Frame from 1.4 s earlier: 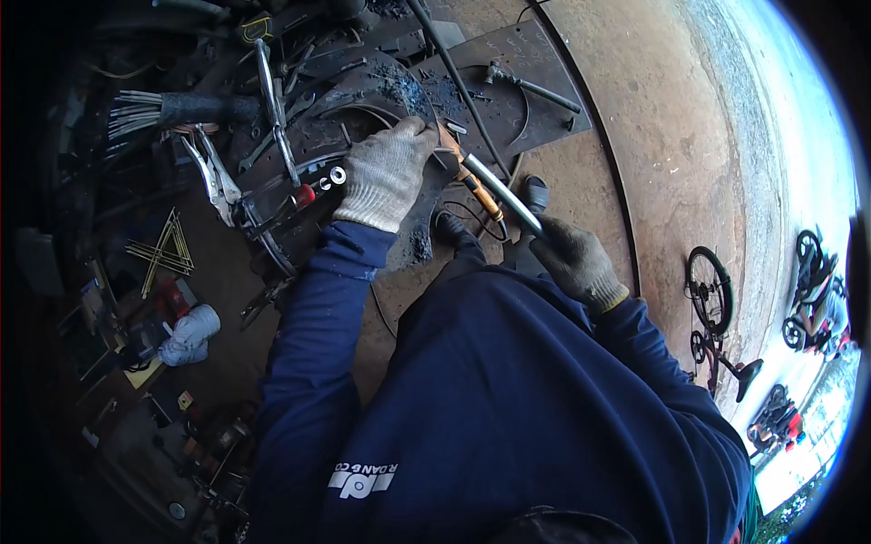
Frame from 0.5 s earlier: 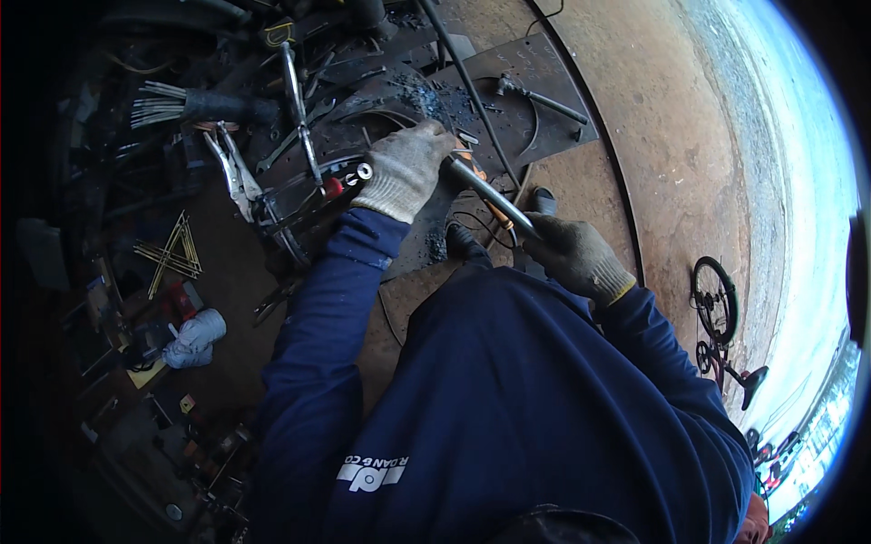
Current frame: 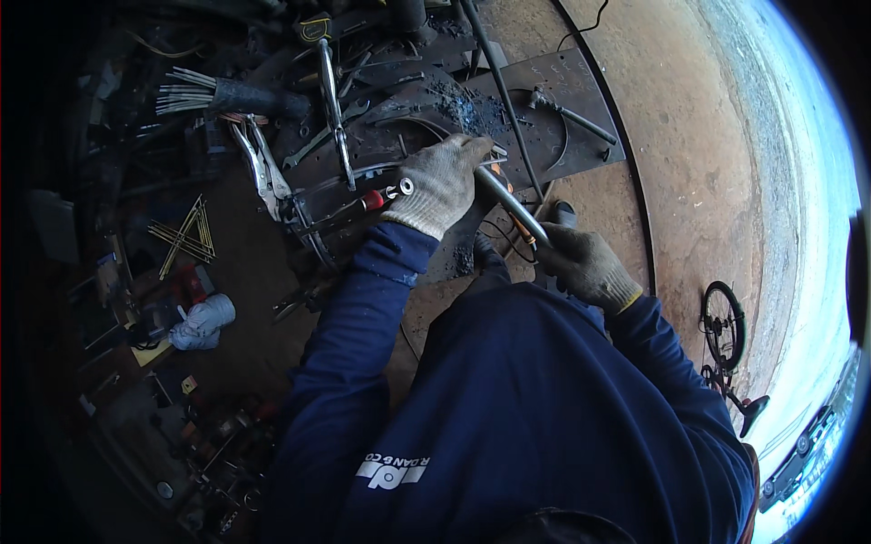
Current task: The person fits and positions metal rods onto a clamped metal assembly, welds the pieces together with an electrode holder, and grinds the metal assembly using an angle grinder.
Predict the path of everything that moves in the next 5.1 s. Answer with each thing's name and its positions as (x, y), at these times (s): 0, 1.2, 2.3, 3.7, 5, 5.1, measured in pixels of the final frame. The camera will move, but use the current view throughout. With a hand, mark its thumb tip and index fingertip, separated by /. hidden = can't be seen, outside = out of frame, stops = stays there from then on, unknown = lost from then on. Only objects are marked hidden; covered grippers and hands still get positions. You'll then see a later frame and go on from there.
short silver metal pipe: (514, 208) (513, 183) (481, 214) (485, 209) (504, 209) (503, 208)
thin curved metal rod: hidden (474, 126) (469, 152) (478, 153) (484, 155) (486, 154)
left hand: (469, 162)/(482, 147) (453, 130)/(465, 124) (450, 151)/(457, 146) (458, 150)/(466, 146) (464, 149)/(473, 143) (464, 149)/(472, 143)
right hand: (541, 253)/(539, 240) (541, 225)/(537, 217) (480, 257)/(479, 243) (483, 249)/(484, 243) (505, 250)/(507, 234) (499, 251)/(502, 234)

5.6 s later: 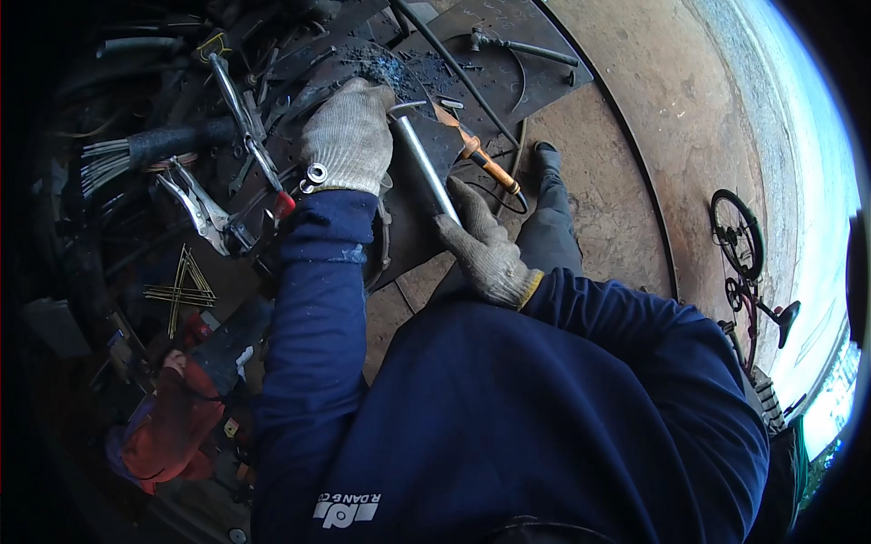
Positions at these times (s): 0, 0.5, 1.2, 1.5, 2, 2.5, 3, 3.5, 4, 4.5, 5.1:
short silver metal pipe: (429, 171) (426, 176) (427, 173) (449, 159) (535, 113) (476, 41) (500, 70) stops
thin curved metal rod: (401, 106) (402, 109) (394, 104) (381, 109) (432, 154) (496, 217) (517, 291) (505, 398) outside (256, 497) (210, 385)
thin curved metal rod: hidden hidden hidden hidden (356, 115) (356, 115) (356, 115) (370, 116) (432, 113) (507, 116) (522, 175)
left hand: (372, 111)/(383, 99) (376, 109)/(383, 99) (366, 106)/(373, 98) (358, 113)/(363, 103) (424, 106)/(430, 72) (490, 237)/(476, 205) (514, 344)/(485, 328) (530, 419)/(522, 385) outside (243, 520)/(228, 499) (196, 388)/(194, 372)
right hand: (437, 223)/(458, 186) (426, 223)/(449, 195) (412, 227)/(425, 210) (440, 220)/(441, 201) (565, 123)/(562, 110) (494, 20)/(488, 7) (462, 159)/(473, 141) (425, 188)/(419, 189) (481, 285)/(479, 290) (484, 345)/(494, 338) (422, 377)/(428, 369)

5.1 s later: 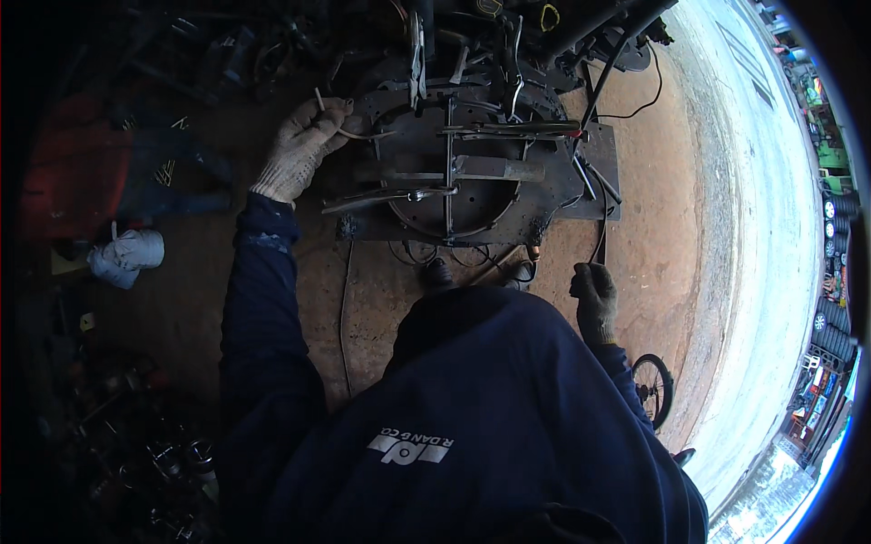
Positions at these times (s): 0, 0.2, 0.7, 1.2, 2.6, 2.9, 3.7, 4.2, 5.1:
thin curved metal rod: (603, 224) (606, 223) (604, 228) (567, 256) (495, 161) (488, 159) (468, 152) (454, 151) (464, 185)
left hand: (337, 116)/(343, 108) (325, 131)/(327, 127) (359, 150)/(358, 156) (377, 232)/(379, 203) (520, 283)/(510, 267) (498, 257)/(490, 245) (517, 238)/(505, 235) (538, 237)/(524, 234) (527, 186)/(535, 188)
right hand: (581, 267)/(576, 269) (583, 264)/(578, 267) (577, 276)/(572, 276) (606, 299)/(607, 288) (565, 214)/(546, 210) (538, 208)/(524, 205) (552, 208)/(543, 202) (562, 207)/(551, 198) (542, 225)/(534, 214)

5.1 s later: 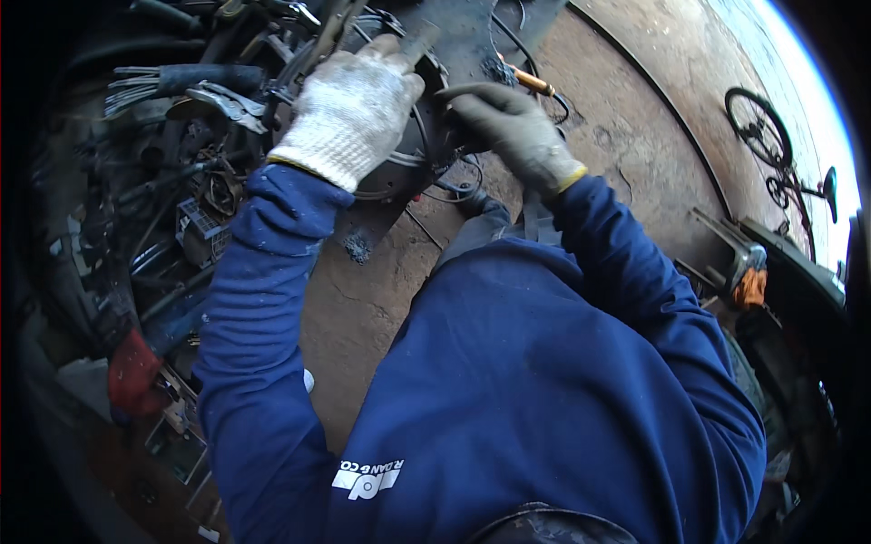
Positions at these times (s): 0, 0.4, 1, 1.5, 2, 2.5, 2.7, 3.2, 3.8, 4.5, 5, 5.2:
thin curved metal rod: (418, 120) (426, 118) (422, 129) (434, 115) (441, 121) (430, 118) (430, 110) (437, 62) (433, 89) (432, 134) (406, 131) (398, 129)
left hand: (390, 96)/(406, 83) (415, 102)/(434, 85) (415, 111)/(421, 94) (426, 95)/(438, 80) (437, 100)/(438, 79) (424, 93)/(430, 72) (422, 83)/(430, 57) (430, 33)/(453, 9) (414, 68)/(455, 40) (431, 123)/(426, 100) (421, 114)/(407, 111) (407, 115)/(394, 113)
right hand: (460, 106)/(445, 104) (468, 154)/(457, 144) (450, 150)/(444, 133) (508, 134)/(496, 122) (497, 134)/(491, 120) (430, 149)/(430, 129) (429, 139)/(428, 124) (452, 111)/(442, 103) (475, 137)/(465, 116) (459, 169)/(462, 150) (429, 158)/(443, 137) (427, 157)/(443, 137)

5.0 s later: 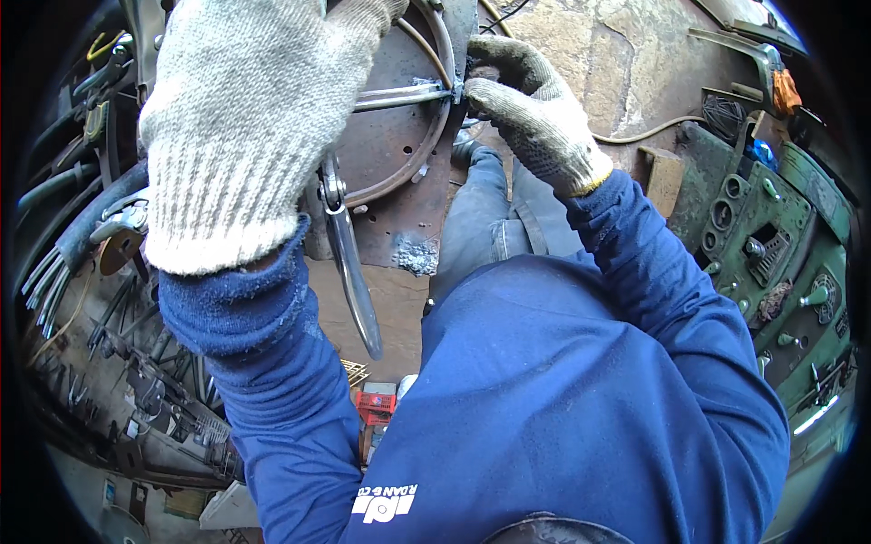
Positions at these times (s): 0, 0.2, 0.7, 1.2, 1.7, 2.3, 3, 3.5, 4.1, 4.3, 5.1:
thin curved metal rod: (414, 34) (390, 37) (412, 32) (439, 24) (440, 22) (467, 5) outside outside outside outside outside
left hand: outside outside/(352, 4) outside outside outside outside outside outside outside outside outside
right hand: (470, 92)/(465, 50) (464, 91)/(464, 51) (473, 84)/(469, 46) (483, 85)/(480, 43) (481, 80)/(479, 41) (498, 71)/(494, 33) (511, 65)/(501, 25) (511, 64)/(502, 24) (504, 65)/(500, 26) (505, 63)/(503, 23) (564, 29)/(525, 16)

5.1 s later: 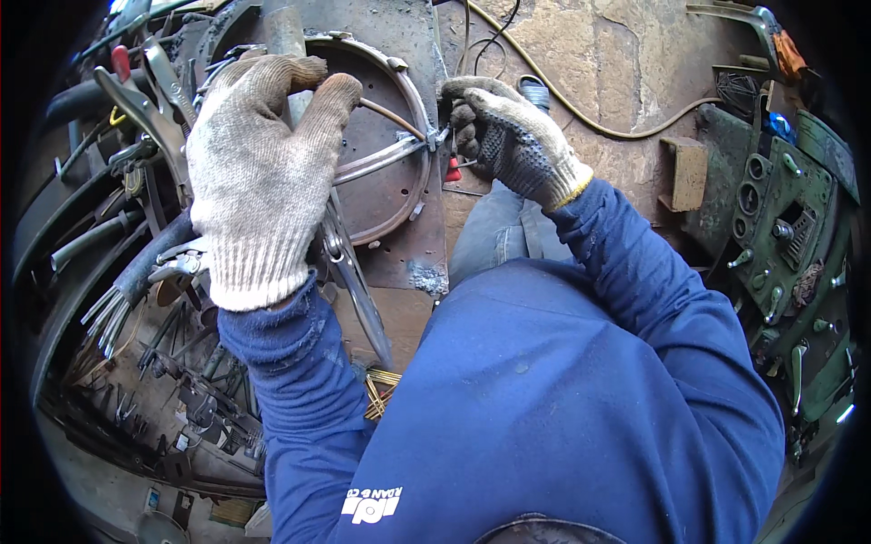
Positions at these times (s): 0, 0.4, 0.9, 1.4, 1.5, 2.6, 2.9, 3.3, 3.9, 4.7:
thin curved metal rod: (374, 106) (363, 134) (329, 170) (330, 86) (333, 76) (313, 73) (309, 82) (283, 41) hidden (154, 319)
left hand: (352, 91)/(314, 72) (327, 106)/(297, 95) (280, 146)/(253, 133) (297, 72)/(267, 52) (299, 63)/(272, 43) (286, 64)/(264, 43) (283, 72)/(262, 54) (248, 47)/(227, 27) unknown
right hand: (475, 92)/(447, 85) (550, 105)/(533, 112) (591, 104)/(574, 104) (515, 53)/(500, 60) (513, 54)/(500, 62) (465, 51)/(456, 54) (458, 53)/(450, 52) (384, 97)/(354, 71) (245, 408)/(246, 217) (291, 391)/(293, 285)

